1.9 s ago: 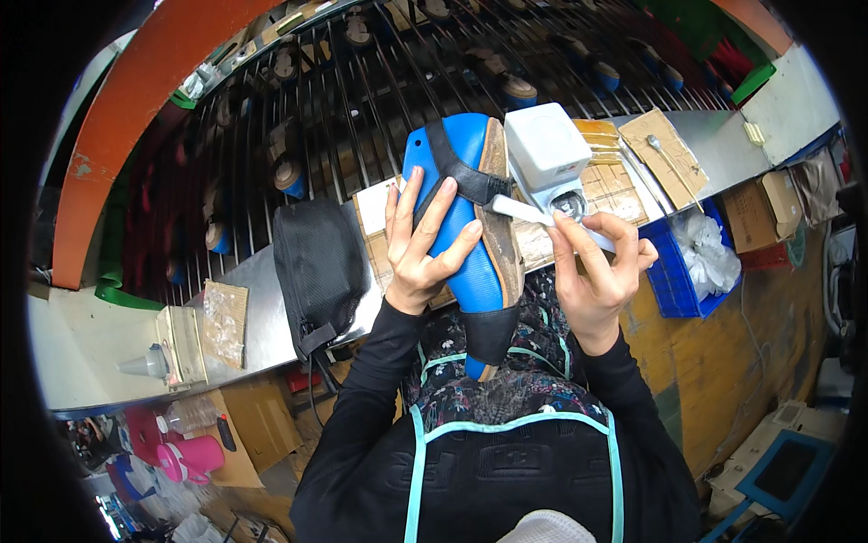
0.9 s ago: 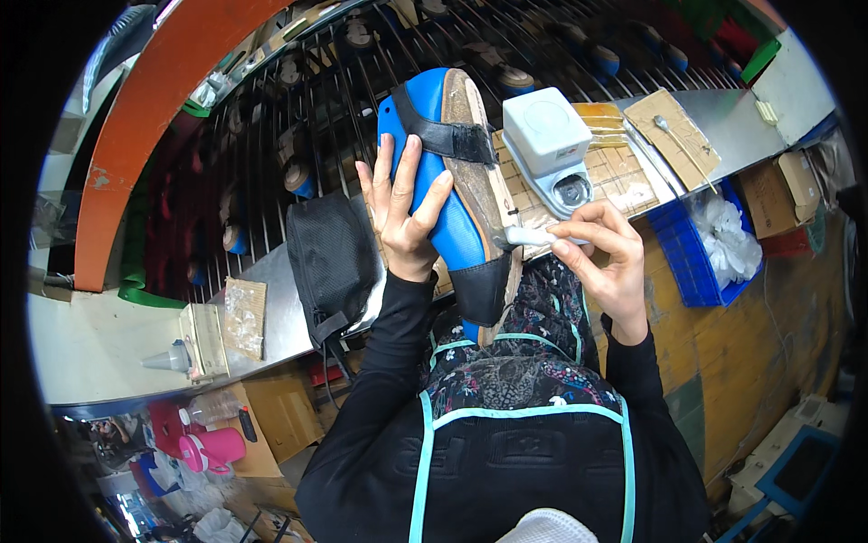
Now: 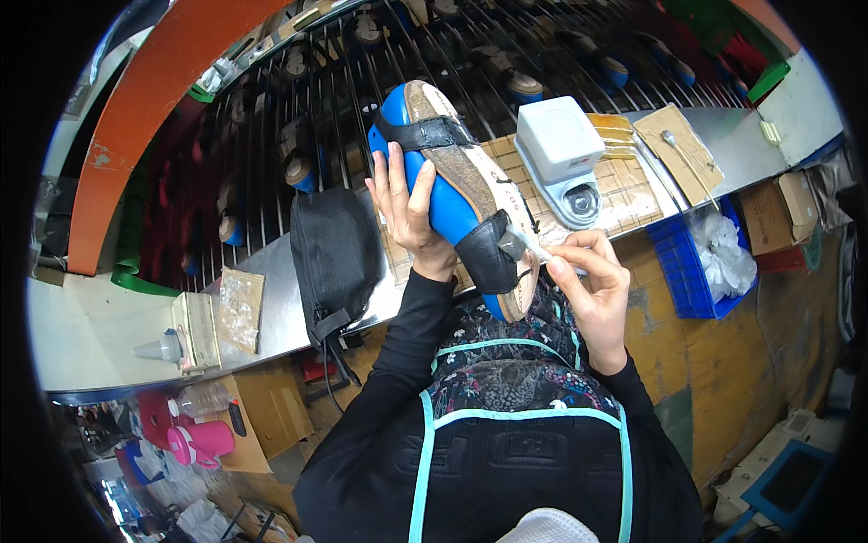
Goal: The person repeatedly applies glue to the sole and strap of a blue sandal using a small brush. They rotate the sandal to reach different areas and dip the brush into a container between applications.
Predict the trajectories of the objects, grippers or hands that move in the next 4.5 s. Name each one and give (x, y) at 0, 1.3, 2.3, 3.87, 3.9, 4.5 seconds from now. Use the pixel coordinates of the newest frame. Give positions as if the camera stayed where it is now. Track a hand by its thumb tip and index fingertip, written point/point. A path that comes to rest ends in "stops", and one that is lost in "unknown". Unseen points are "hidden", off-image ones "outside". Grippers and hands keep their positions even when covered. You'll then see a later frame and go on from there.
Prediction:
blue sandal with black straps: (458, 198) (468, 173) (498, 169) (552, 262) (552, 264) (559, 267)
small white glue brush: (542, 254) (564, 248) (573, 224) (592, 223) (593, 225) (576, 185)
left hand: (477, 189)/(430, 164) (461, 164)/(439, 128) (478, 172)/(462, 131) (550, 327)/(568, 285) (550, 328)/(568, 287) (554, 339)/(571, 293)
right hand: (547, 264)/(547, 246) (564, 257)/(565, 240) (567, 235)/(571, 215) (590, 231)/(588, 215) (592, 231)/(590, 215) (579, 194)/(576, 177)

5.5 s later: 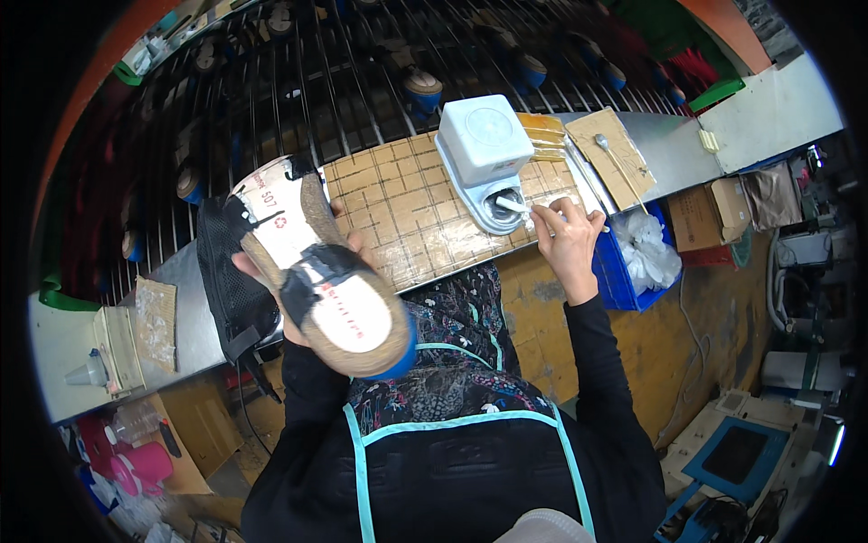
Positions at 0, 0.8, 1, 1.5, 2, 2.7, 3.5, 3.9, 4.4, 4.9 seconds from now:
blue sandal with black straps: (323, 271) (420, 243) (423, 243) (413, 252) (426, 255) (447, 255) (405, 257) (394, 259) (388, 245) (394, 233)
small white glue brush: (528, 210) (493, 208) (473, 221) (460, 194) (486, 196) (511, 215) (452, 241) (436, 226) (448, 255) (461, 243)
left hand: (228, 266)/(322, 197) (384, 216)/(416, 210) (398, 237)/(418, 212) (396, 250)/(404, 217) (415, 246)/(421, 212) (441, 235)/(449, 219) (364, 212)/(408, 208) (359, 228)/(396, 219) (350, 211)/(387, 201) (362, 195)/(393, 186)
right hand: (536, 215)/(536, 211) (508, 220)/(510, 204) (481, 231)/(485, 210) (470, 205)/(474, 184) (493, 206)/(495, 186) (517, 222)/(522, 204) (461, 248)/(463, 235) (449, 238)/(450, 218) (455, 265)/(455, 246) (467, 256)/(469, 236)

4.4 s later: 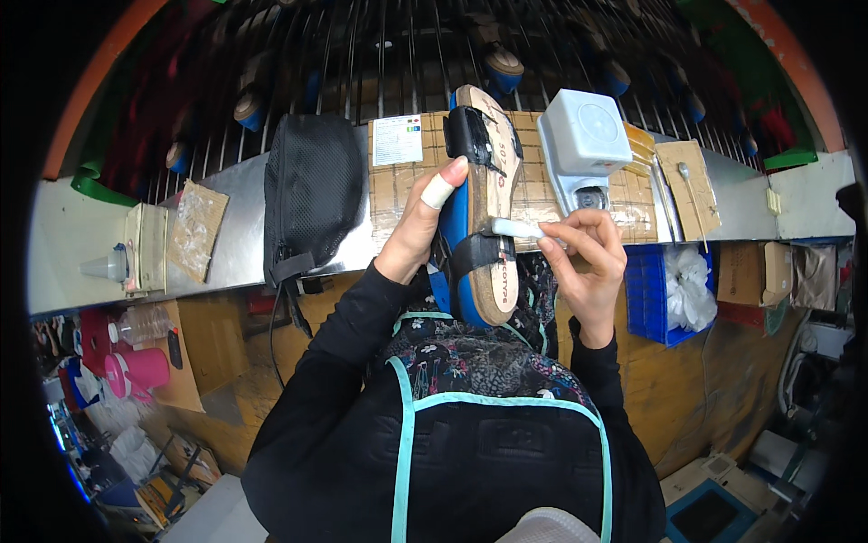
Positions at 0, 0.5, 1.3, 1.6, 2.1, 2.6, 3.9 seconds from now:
blue sandal with black straps: (479, 206) (488, 196) (485, 200) (496, 207) (488, 220) (460, 209) (496, 225)
small white glue brush: (537, 232) (553, 225) (550, 251) (566, 225) (547, 205) (537, 268) (566, 257)
left hand: (455, 161)/(485, 164) (471, 149)/(495, 151) (472, 149)/(496, 160) (484, 162)/(508, 169) (461, 171)/(496, 169) (442, 174)/(444, 150) (487, 150)/(513, 165)
right hand: (540, 244)/(546, 226) (554, 239)/(563, 220) (551, 262)/(558, 245) (569, 235)/(574, 218) (547, 220)/(549, 204) (540, 278)/(544, 262) (563, 265)/(573, 247)

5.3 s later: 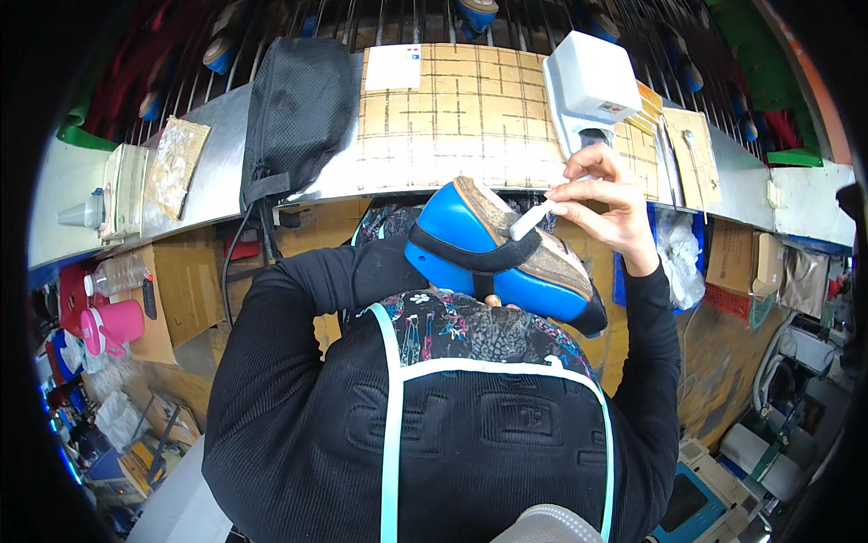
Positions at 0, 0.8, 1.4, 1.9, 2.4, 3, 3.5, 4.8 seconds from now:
blue sandal with black straps: (502, 258) (515, 210) (501, 88) (535, 99) (415, 15) outside (291, 9) (291, 9)
blue sandal with black straps: (476, 11) (476, 11) (476, 11) (476, 11) (476, 11) (476, 11) outside (292, 14)
small white glue brush: (545, 209) (620, 169) (523, 204) (620, 76) (538, 137) (535, 148) (481, 1) (613, 168)
left hand: (512, 239)/(539, 227) (497, 159)/(553, 207) (429, 56)/(479, 68) (444, 88)/(491, 106) (381, 32)/(430, 31) (293, 20)/(298, 27) (425, 17)/(397, 12) (281, 82)/(272, 7)
right hand: (553, 213)/(550, 193) (633, 183)/(640, 167) (526, 214)/(531, 201) (616, 90)/(630, 79) (544, 138)/(525, 139) (541, 148)/(523, 153) (449, 11)/(481, 12) (619, 179)/(622, 179)

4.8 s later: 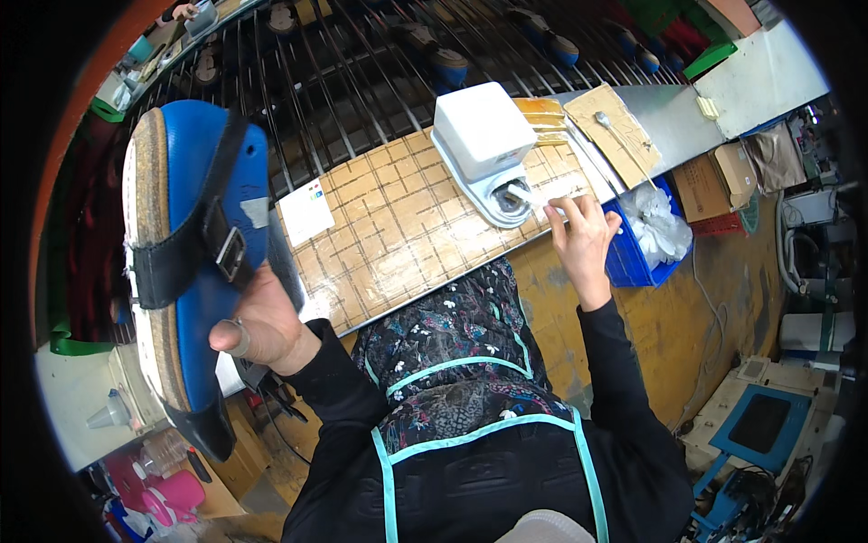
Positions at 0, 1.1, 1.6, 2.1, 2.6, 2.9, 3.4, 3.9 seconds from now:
blue sandal with black straps: (190, 258) (412, 237) (410, 234) (399, 240) (404, 242) (406, 242) (395, 224) (387, 226)
small white glue brush: (540, 202) (534, 205) (473, 212) (475, 159) (484, 170) (484, 181) (496, 199) (481, 185)
left hand: (218, 346)/(172, 243) (413, 221)/(370, 197) (419, 229)/(405, 217) (414, 235)/(407, 232) (421, 237)/(413, 229) (419, 230)/(413, 219) (411, 209)/(392, 191) (399, 214)/(403, 206)
right hand: (549, 210)/(553, 208) (541, 212)/(546, 204) (478, 220)/(482, 201) (482, 173)/(489, 151) (495, 184)/(501, 161) (497, 194)/(503, 170) (504, 207)/(506, 185) (498, 202)/(505, 181)

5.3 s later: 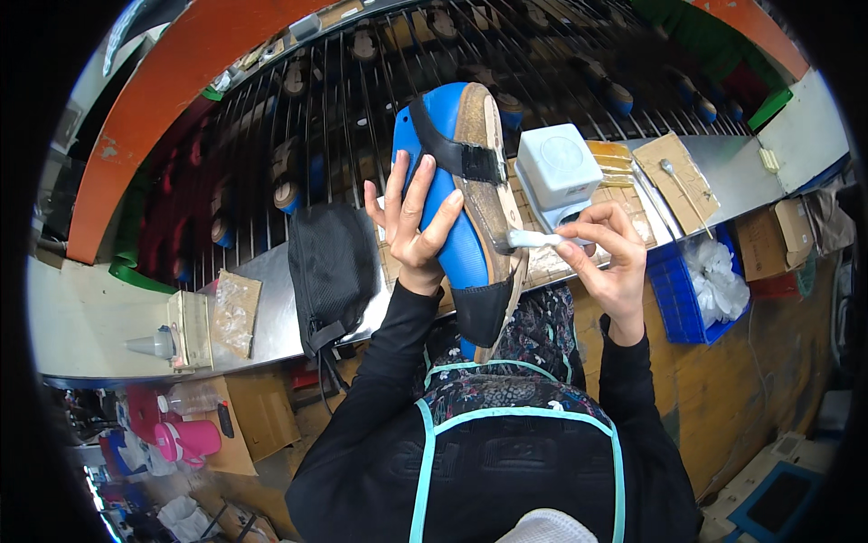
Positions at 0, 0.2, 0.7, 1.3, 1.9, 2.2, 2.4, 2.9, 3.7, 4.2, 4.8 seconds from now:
blue sandal with black straps: (467, 217) (467, 208) (466, 200) (453, 203) (463, 193) (476, 188) (482, 189) (480, 187) (514, 196) (523, 233) (542, 269)
small white glue brush: (552, 240) (553, 247) (551, 224) (538, 233) (551, 257) (564, 267) (566, 254) (565, 252) (558, 213) (556, 220) (566, 205)
left hand: (468, 205)/(467, 196) (462, 195)/(462, 185) (466, 188)/(448, 166) (460, 192)/(434, 165) (460, 175)/(444, 142) (464, 178)/(456, 138) (465, 181)/(462, 139) (464, 184)/(458, 142) (512, 234)/(498, 189) (526, 310)/(542, 259) (529, 339)/(557, 301)
right hand: (558, 247)/(562, 228) (556, 257)/(563, 239) (556, 237)/(558, 225) (542, 245)/(547, 231) (550, 263)/(556, 247) (565, 271)/(569, 256) (570, 264)/(575, 248) (564, 257)/(572, 240) (554, 220)/(560, 201) (556, 229)/(559, 209) (570, 217)/(568, 200)

